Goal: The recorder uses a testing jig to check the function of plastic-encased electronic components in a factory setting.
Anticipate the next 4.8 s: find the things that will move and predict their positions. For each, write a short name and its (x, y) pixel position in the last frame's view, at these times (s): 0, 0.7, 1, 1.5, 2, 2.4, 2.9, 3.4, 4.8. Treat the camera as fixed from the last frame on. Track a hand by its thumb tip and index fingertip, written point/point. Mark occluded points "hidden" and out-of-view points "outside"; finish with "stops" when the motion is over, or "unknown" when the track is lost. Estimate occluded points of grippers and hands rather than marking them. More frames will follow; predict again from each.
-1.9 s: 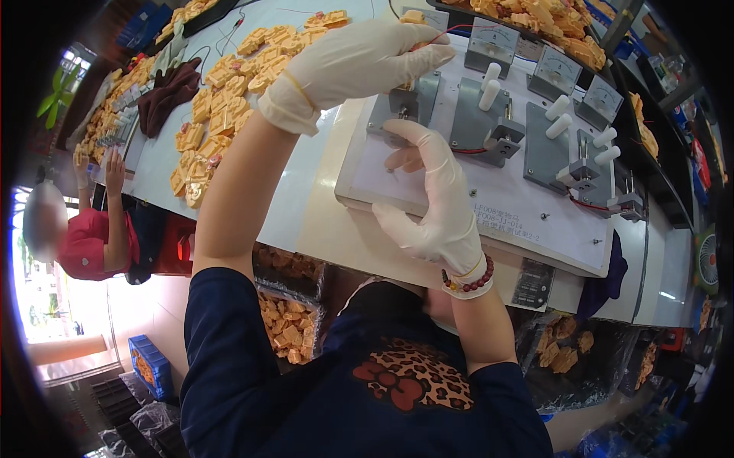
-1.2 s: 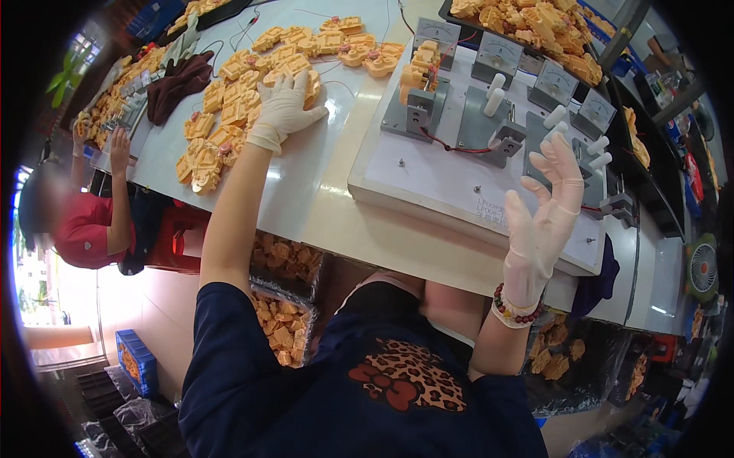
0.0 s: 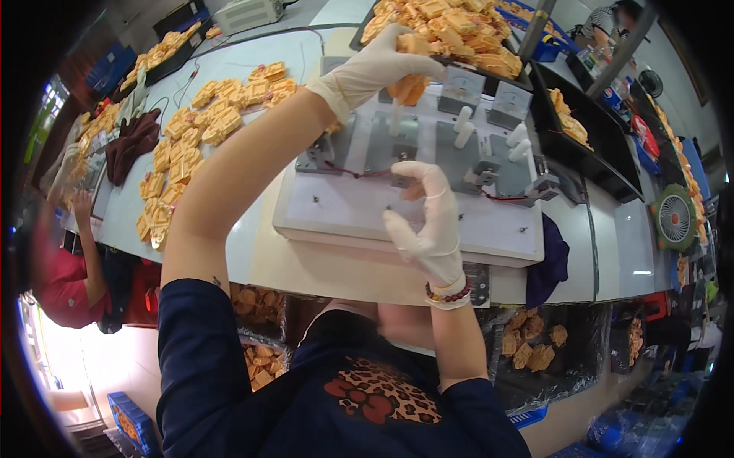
orange plastic gearbox: (409, 69) (395, 126) (400, 116) stops
orange plastic gearbox: hidden hidden (207, 198) (236, 185) (239, 176) (238, 163) (402, 116) (502, 108) (476, 145)
left hand: (438, 65)/(422, 44) (438, 112)/(429, 133) (317, 81)/(324, 27) (246, 212)/(237, 183) (249, 178)/(234, 185) (215, 172)/(250, 149) (348, 73)/(421, 76) (451, 27)/(542, 83) (501, 136)/(496, 130)
right hand: (392, 214)/(398, 170) (396, 216)/(401, 167) (449, 227)/(477, 165) (473, 250)/(492, 199) (497, 256)/(511, 211) (493, 213)/(516, 169) (467, 214)/(482, 184) (458, 217)/(478, 182) (458, 216)/(479, 180)

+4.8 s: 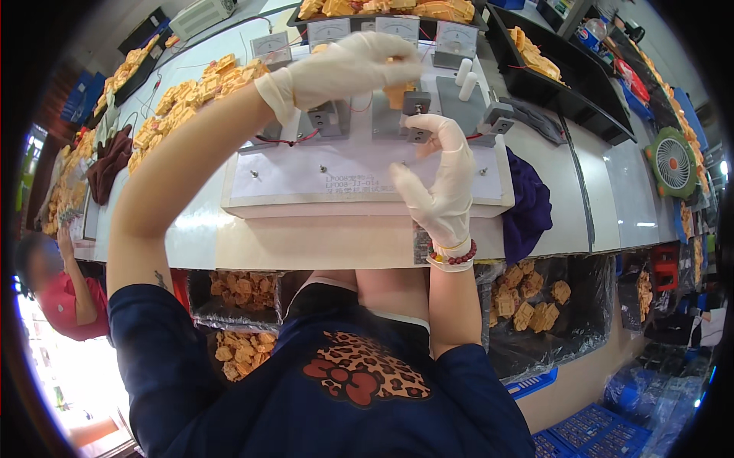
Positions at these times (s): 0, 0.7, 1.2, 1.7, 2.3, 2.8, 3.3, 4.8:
orange plastic gearbox: (137, 237) (137, 237) (161, 207) (155, 209) (186, 187) (476, 58) (479, 67) (466, 93)
orange plastic gearbox: (149, 211) (149, 211) (182, 186) (202, 175) (175, 186) stops
left hand: (420, 70)/(423, 67) (117, 223)/(103, 221) (176, 222)/(157, 194) (141, 212)/(161, 201) (143, 194)/(182, 161) (492, 12)/(469, 34) (510, 53)/(480, 61) (505, 96)/(472, 87)
right hand: (392, 167)/(407, 123) (534, 153)/(544, 122) (503, 153)/(526, 123) (509, 151)/(540, 120) (513, 159)/(523, 133) (477, 161)/(495, 131) stops

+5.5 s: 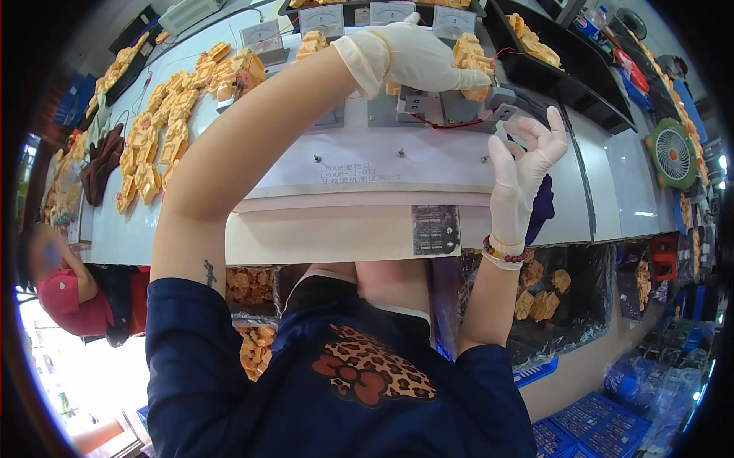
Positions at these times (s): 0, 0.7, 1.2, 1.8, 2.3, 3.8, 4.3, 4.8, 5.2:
left hand: (474, 81)/(443, 63) (265, 206)/(259, 197) (261, 164)/(256, 159) (313, 168)/(307, 154) (330, 167)/(322, 165) stops
right hand: (488, 137)/(545, 105) (481, 163)/(488, 154) (469, 175)/(476, 153) (412, 166)/(416, 160) (423, 160)/(427, 150) (431, 155)/(430, 125) (431, 165)/(429, 126) (424, 166)/(426, 130) (425, 168)/(428, 158)

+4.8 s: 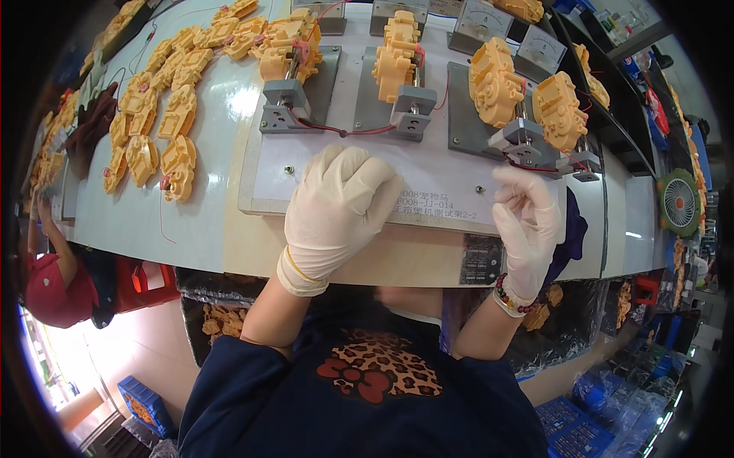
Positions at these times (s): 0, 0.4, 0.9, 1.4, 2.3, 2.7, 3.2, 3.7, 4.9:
right hand: (495, 206)/(506, 168) (493, 205)/(497, 196) (493, 201)/(497, 193) (485, 198)/(491, 191) (478, 196)/(482, 192) (479, 195)/(482, 191) unknown

